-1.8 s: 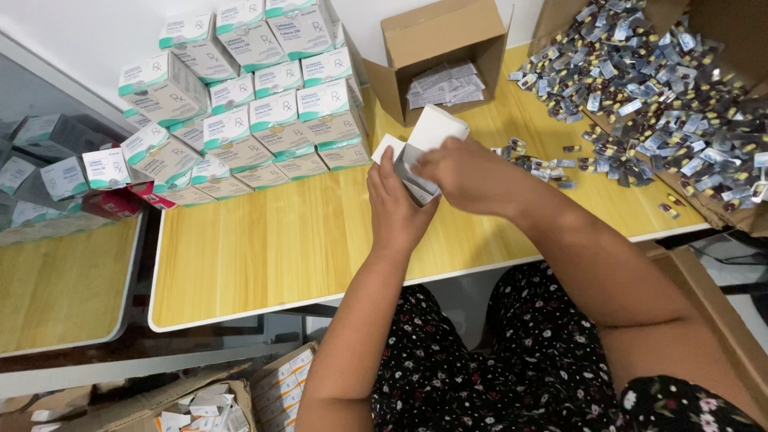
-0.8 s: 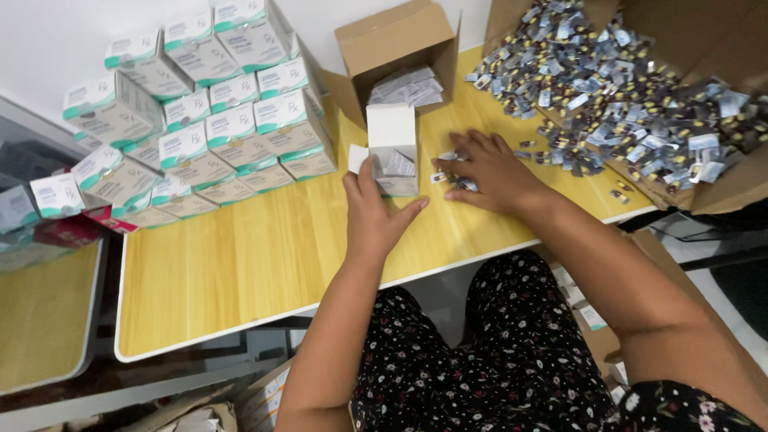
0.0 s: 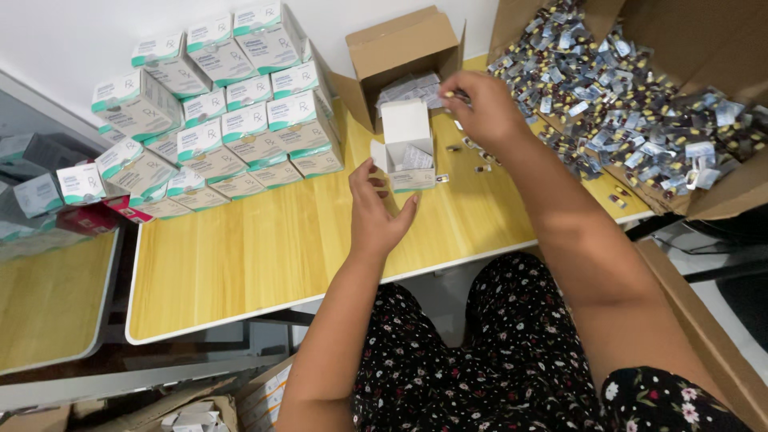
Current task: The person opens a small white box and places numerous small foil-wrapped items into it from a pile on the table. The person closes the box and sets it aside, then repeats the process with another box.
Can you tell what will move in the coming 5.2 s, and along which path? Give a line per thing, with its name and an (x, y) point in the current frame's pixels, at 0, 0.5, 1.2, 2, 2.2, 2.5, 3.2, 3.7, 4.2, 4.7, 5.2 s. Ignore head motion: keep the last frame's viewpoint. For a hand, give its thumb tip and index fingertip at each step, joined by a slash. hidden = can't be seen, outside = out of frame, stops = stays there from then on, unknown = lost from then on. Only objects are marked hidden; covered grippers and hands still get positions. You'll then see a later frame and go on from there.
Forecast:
small white medicine box: (408, 154) (408, 154) (408, 154) (408, 154) (408, 154) (408, 154) (408, 154) (406, 150) (410, 106) (400, 126) (412, 138)
handful of foil-wrapped capsules: hidden hidden (629, 110) (484, 129) (479, 150) (446, 158) stops
left hand: (415, 199)/(372, 160) (454, 229)/(453, 206) (536, 203)/(508, 137) (490, 188)/(487, 161) (473, 184)/(477, 168) (477, 180)/(479, 168) (478, 193)/(479, 167) (478, 188)/(477, 161) (431, 149)/(377, 126) (412, 154)/(381, 108) (410, 161)/(406, 121)
right hand: (444, 101)/(445, 93) (478, 137)/(473, 133) (578, 122)/(625, 86) (486, 112)/(490, 108) (463, 109)/(464, 103) (418, 112)/(415, 89) (409, 144)/(416, 134) (420, 159)/(420, 143) (426, 103)/(429, 92) (416, 125)/(410, 111) (437, 143)/(425, 127)

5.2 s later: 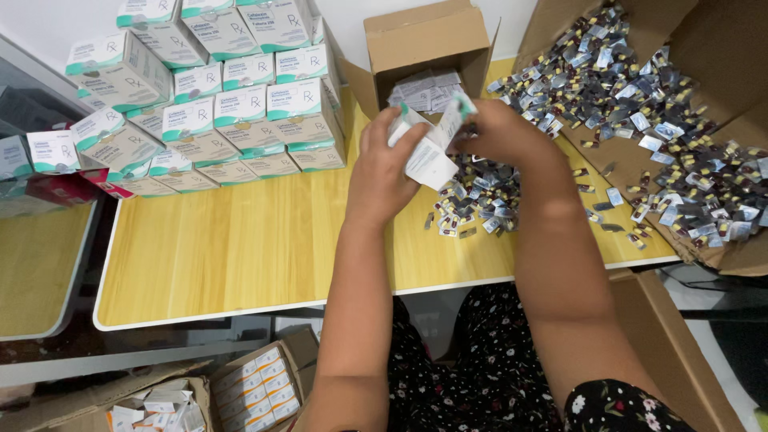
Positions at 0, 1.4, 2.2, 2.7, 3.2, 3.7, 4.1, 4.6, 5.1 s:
small white medicine box: (427, 142) (414, 120) (405, 114) (415, 118) (403, 113) (396, 114) (397, 115) (405, 119) (404, 121)
left hand: (424, 170)/(426, 127) (415, 158)/(387, 105) (420, 152)/(374, 103) (421, 153)/(378, 101) (413, 148)/(365, 98) (407, 146)/(353, 98) (408, 146)/(357, 101) (414, 151)/(370, 106) (403, 140)/(372, 108)
right hand: (454, 152)/(443, 132) (466, 119)/(468, 112) (431, 121)/(427, 119) (429, 124)/(429, 106) (411, 131)/(400, 119) (437, 122)/(422, 117) (426, 136)/(414, 127) (432, 137)/(408, 113) (389, 162)/(395, 133)

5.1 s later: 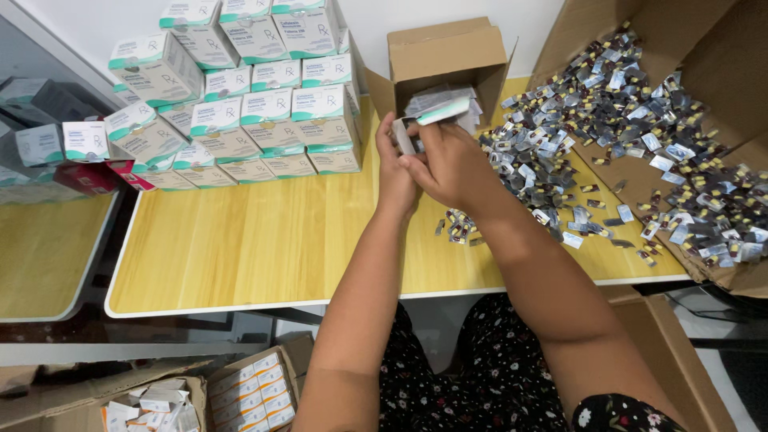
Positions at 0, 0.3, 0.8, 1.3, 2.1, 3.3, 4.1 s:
small white medicine box: (422, 126) (431, 133) (407, 128) (432, 131) (427, 139) stops
left hand: (420, 145)/(391, 114) (423, 154)/(400, 114) (412, 145)/(370, 131) (439, 150)/(402, 122) (504, 234)/(515, 215) (427, 144)/(424, 124) (466, 222)/(467, 211)
right hand: (407, 161)/(414, 134) (409, 160)/(413, 134) (420, 198)/(420, 180) (464, 196)/(456, 176) (429, 125)/(433, 109) (495, 162)/(486, 146) (434, 133)/(429, 123)

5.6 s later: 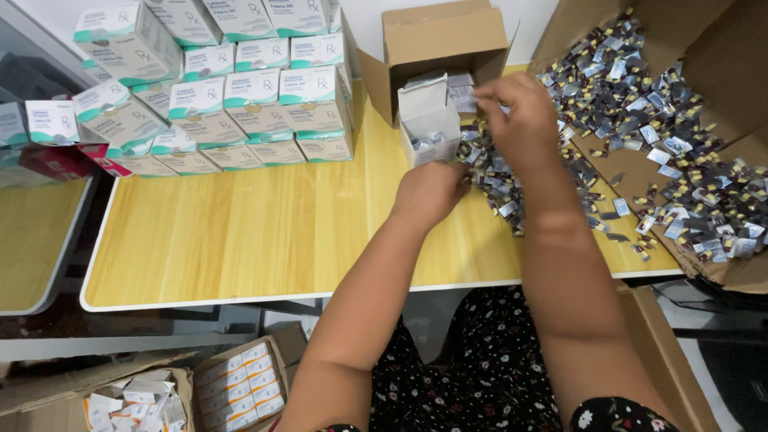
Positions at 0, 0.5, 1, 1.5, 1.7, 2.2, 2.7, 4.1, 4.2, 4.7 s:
left hand: (467, 187)/(462, 179) (435, 140)/(431, 135) (485, 201)/(482, 189) (444, 140)/(440, 128) (422, 134)/(419, 114) (463, 192)/(459, 185) (461, 194)/(453, 185) (463, 180)/(463, 169) (459, 158)/(456, 139) (468, 189)/(468, 175)
right hand: (479, 107)/(477, 95) (469, 166)/(465, 147) (488, 96)/(488, 88) (486, 135)/(479, 111) (466, 185)/(459, 151) (493, 102)/(489, 103) (480, 98)/(471, 84) (480, 98)/(477, 85) (489, 125)/(485, 102) (481, 167)/(476, 152)

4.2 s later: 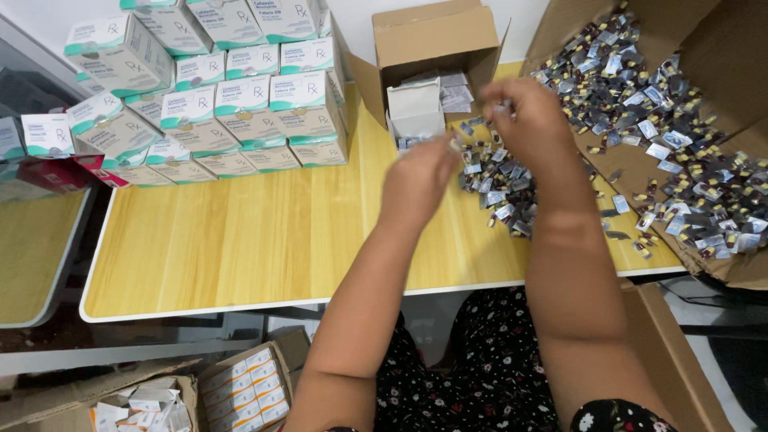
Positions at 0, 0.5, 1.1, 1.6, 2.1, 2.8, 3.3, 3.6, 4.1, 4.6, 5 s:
left hand: (455, 155)/(451, 136) (465, 186)/(465, 172) (469, 174)/(460, 171) (424, 137)/(426, 125) (480, 197)/(482, 188) (419, 137)/(420, 115) (460, 210)/(464, 192) (457, 201)/(456, 190) (454, 185)/(456, 182) (457, 204)/(460, 193) (458, 211)/(469, 200)
right hand: (485, 120)/(481, 97) (479, 163)/(473, 149) (444, 108)/(440, 93) (444, 114)/(424, 105) (499, 166)/(485, 144) (488, 163)/(485, 153) (457, 103)/(467, 88) (476, 165)/(465, 140) (481, 148)/(478, 146) (468, 101)/(467, 93) (476, 171)/(469, 158)

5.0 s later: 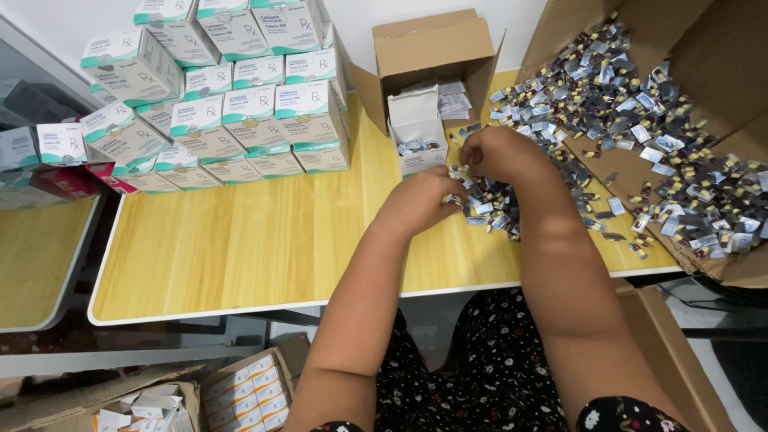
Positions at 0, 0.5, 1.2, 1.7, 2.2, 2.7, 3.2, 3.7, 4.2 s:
left hand: (455, 212)/(465, 202) (457, 211)/(461, 198) (432, 149)/(435, 138) (451, 192)/(449, 184) (421, 139)/(414, 112) (459, 197)/(461, 177) (467, 198)/(463, 193) (457, 197)/(458, 193) (461, 196)/(462, 192)
right hand: (473, 174)/(465, 161) (444, 116)/(444, 102) (459, 148)/(456, 140) (449, 111)/(455, 106) (506, 110)/(496, 94) (480, 157)/(475, 149) (481, 123)/(478, 121) (480, 100)/(475, 96) (485, 162)/(483, 157)

